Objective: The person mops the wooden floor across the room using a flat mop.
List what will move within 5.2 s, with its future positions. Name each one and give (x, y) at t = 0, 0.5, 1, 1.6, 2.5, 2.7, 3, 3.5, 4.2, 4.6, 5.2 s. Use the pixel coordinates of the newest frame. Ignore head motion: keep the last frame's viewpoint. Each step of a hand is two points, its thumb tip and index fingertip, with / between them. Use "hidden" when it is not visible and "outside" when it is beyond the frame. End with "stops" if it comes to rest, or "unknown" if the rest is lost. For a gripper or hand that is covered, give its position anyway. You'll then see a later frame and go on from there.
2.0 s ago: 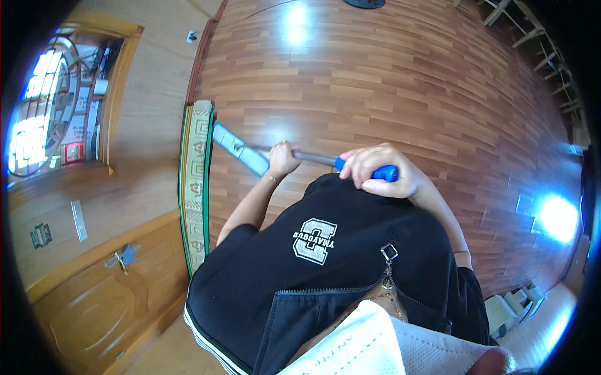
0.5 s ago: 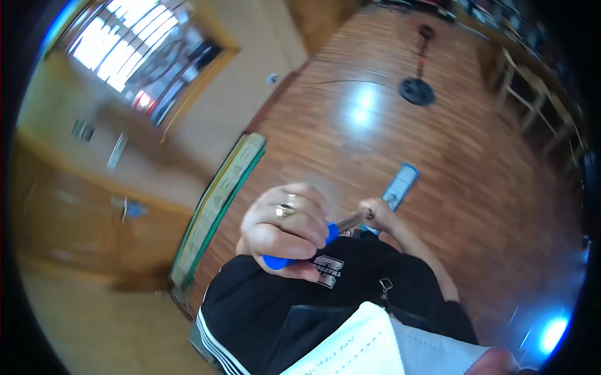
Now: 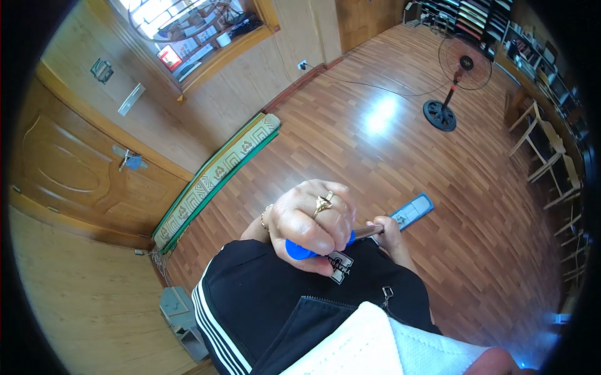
flat mop with blue grip: (370, 231) (426, 284) (401, 366) (413, 362) (481, 318) (470, 344) (450, 373) outside outside (500, 347) (502, 284)
left hand: (331, 270)/(326, 249) (393, 280)/(414, 265) (414, 357)/(421, 359) (419, 355)/(428, 355) (499, 307)/(507, 301) (490, 330)/(496, 329) (479, 360)/(483, 361) outside outside (515, 368)/(520, 366) (539, 329)/(547, 307)
right hand: (368, 225)/(379, 231) (406, 268)/(409, 273) (388, 352)/(388, 356) (401, 346)/(403, 348) (463, 304)/(462, 306) (454, 333)/(452, 339) (436, 362)/(431, 368) outside outside (482, 329)/(482, 330) (467, 262)/(468, 257)

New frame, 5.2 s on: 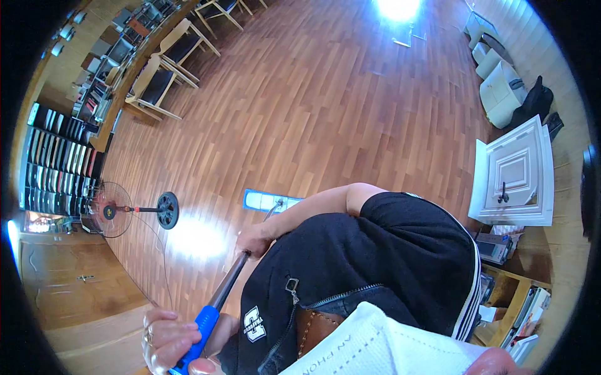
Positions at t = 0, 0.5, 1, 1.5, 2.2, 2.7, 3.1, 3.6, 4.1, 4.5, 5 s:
flat mop with blue grip: (239, 264) (307, 166) (394, 133) (427, 163) (392, 144) (363, 114) (359, 131) (346, 141) (285, 201) (241, 267) (232, 267)
left hand: (212, 371)/(188, 339) (304, 228)/(290, 220) (395, 169)/(393, 162) (420, 164)/(416, 156) (398, 176)/(373, 171) (392, 168)/(395, 148) (352, 150)/(354, 126) (348, 145)/(340, 141) (291, 203)/(285, 204) (251, 262)/(247, 264) (243, 263)/(243, 265)
right hand: (253, 258)/(249, 256) (304, 167)/(305, 166) (387, 136)/(388, 133) (419, 170)/(423, 166) (375, 146)/(379, 140) (361, 150)/(359, 128) (389, 167)/(395, 136) (387, 162)/(406, 154) (350, 185)/(317, 162) (227, 250)/(224, 251) (221, 258)/(217, 253)

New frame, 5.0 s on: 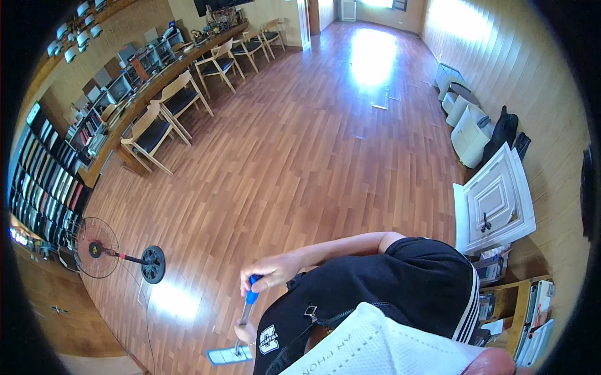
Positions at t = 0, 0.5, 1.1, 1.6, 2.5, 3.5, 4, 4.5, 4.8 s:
flat mop with blue grip: (245, 317) (289, 232) (375, 199) (350, 182) (266, 182) (230, 230) (310, 185) (344, 184) (317, 168)
left hand: (246, 319)/(246, 321) (283, 239)/(278, 236) (374, 210)/(372, 206) (357, 191)/(360, 189) (275, 194)/(274, 194) (241, 245)/(237, 246) (316, 198)/(314, 197) (353, 197)/(352, 197) (324, 178)/(325, 176)
right hand: (257, 294)/(250, 291) (340, 232)/(334, 224) (386, 228)/(394, 223) (331, 199)/(335, 191) (300, 143)/(297, 142) (248, 191)/(242, 192) (340, 183)/(339, 183) (355, 191)/(357, 197) (308, 180)/(310, 178)

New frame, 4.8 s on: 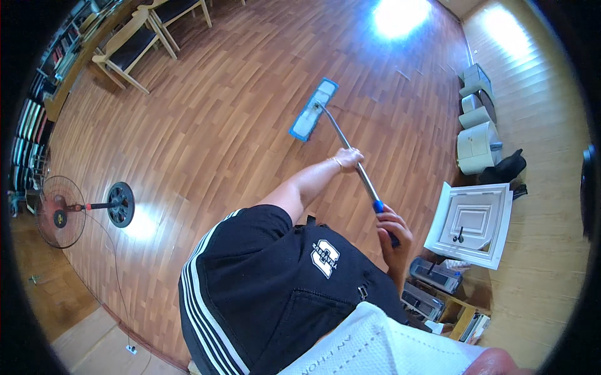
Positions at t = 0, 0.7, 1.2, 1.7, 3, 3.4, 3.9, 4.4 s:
flat mop with blue grip: (362, 174) (226, 151) (177, 223) (191, 277) (355, 313) (316, 327) (186, 334) (159, 347)
left hand: (352, 168)/(354, 166) (232, 140)/(231, 140) (189, 205)/(185, 212) (197, 267)/(197, 271) (352, 283)/(353, 280) (315, 296)/(317, 292) (198, 299)/(195, 300) (162, 322)/(163, 325)
right hand: (376, 228)/(378, 224) (247, 195)/(248, 192) (209, 255)/(202, 251) (202, 279)/(209, 276) outside outside outside outside

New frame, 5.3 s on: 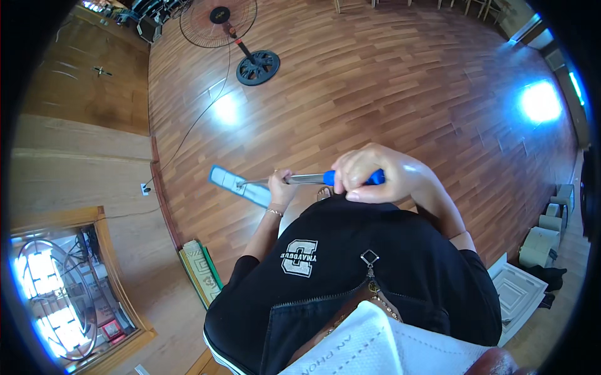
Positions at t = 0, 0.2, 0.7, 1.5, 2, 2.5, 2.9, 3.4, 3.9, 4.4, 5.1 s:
flat mop with blue grip: (295, 179) (362, 166) (447, 163) hidden hidden (430, 168) (425, 184) (416, 185) (326, 225) (356, 199) (464, 162)
left hand: (291, 177)/(287, 179) (354, 159)/(346, 162) (420, 163)/(425, 144) unknown
right hand: (347, 200)/(355, 197) (451, 242)/(460, 220) (504, 301)/(513, 248) (422, 276)/(408, 237) (419, 280)/(405, 241) (405, 283)/(392, 257) (406, 280)/(391, 254) (397, 280)/(377, 259) (339, 225)/(335, 210) (327, 204)/(333, 191) (439, 155)/(444, 156)

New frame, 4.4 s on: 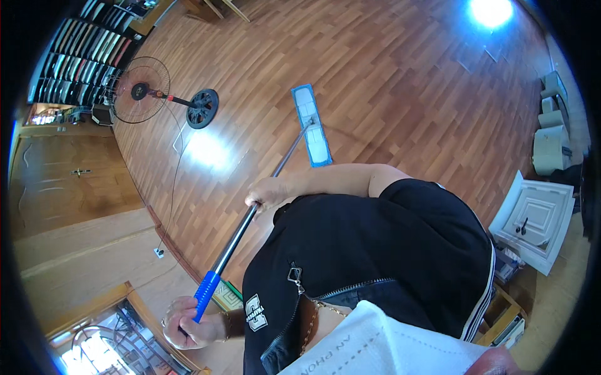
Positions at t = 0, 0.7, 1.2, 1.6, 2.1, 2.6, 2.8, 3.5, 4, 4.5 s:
flat mop with blue grip: (250, 214) (374, 113) (389, 140) (314, 205) (267, 263) (347, 230) (342, 224) (251, 276) (264, 316) (290, 307)
left hand: (183, 320)/(179, 312) (357, 159)/(357, 152) (361, 183)/(359, 190) (259, 326)/(267, 313) outside/(253, 373) (371, 198)/(354, 193) (372, 204)/(357, 198) (271, 245)/(265, 246) (272, 297)/(271, 298) (293, 286)/(293, 289)
right hand: (256, 219)/(260, 205) (364, 114)/(370, 112) (383, 136)/(388, 137) (322, 188)/(322, 185) (278, 241)/(275, 230) (430, 359)/(431, 314) (469, 344)/(463, 304) (280, 335)/(272, 320) (278, 341)/(276, 339) (314, 329)/(318, 319)

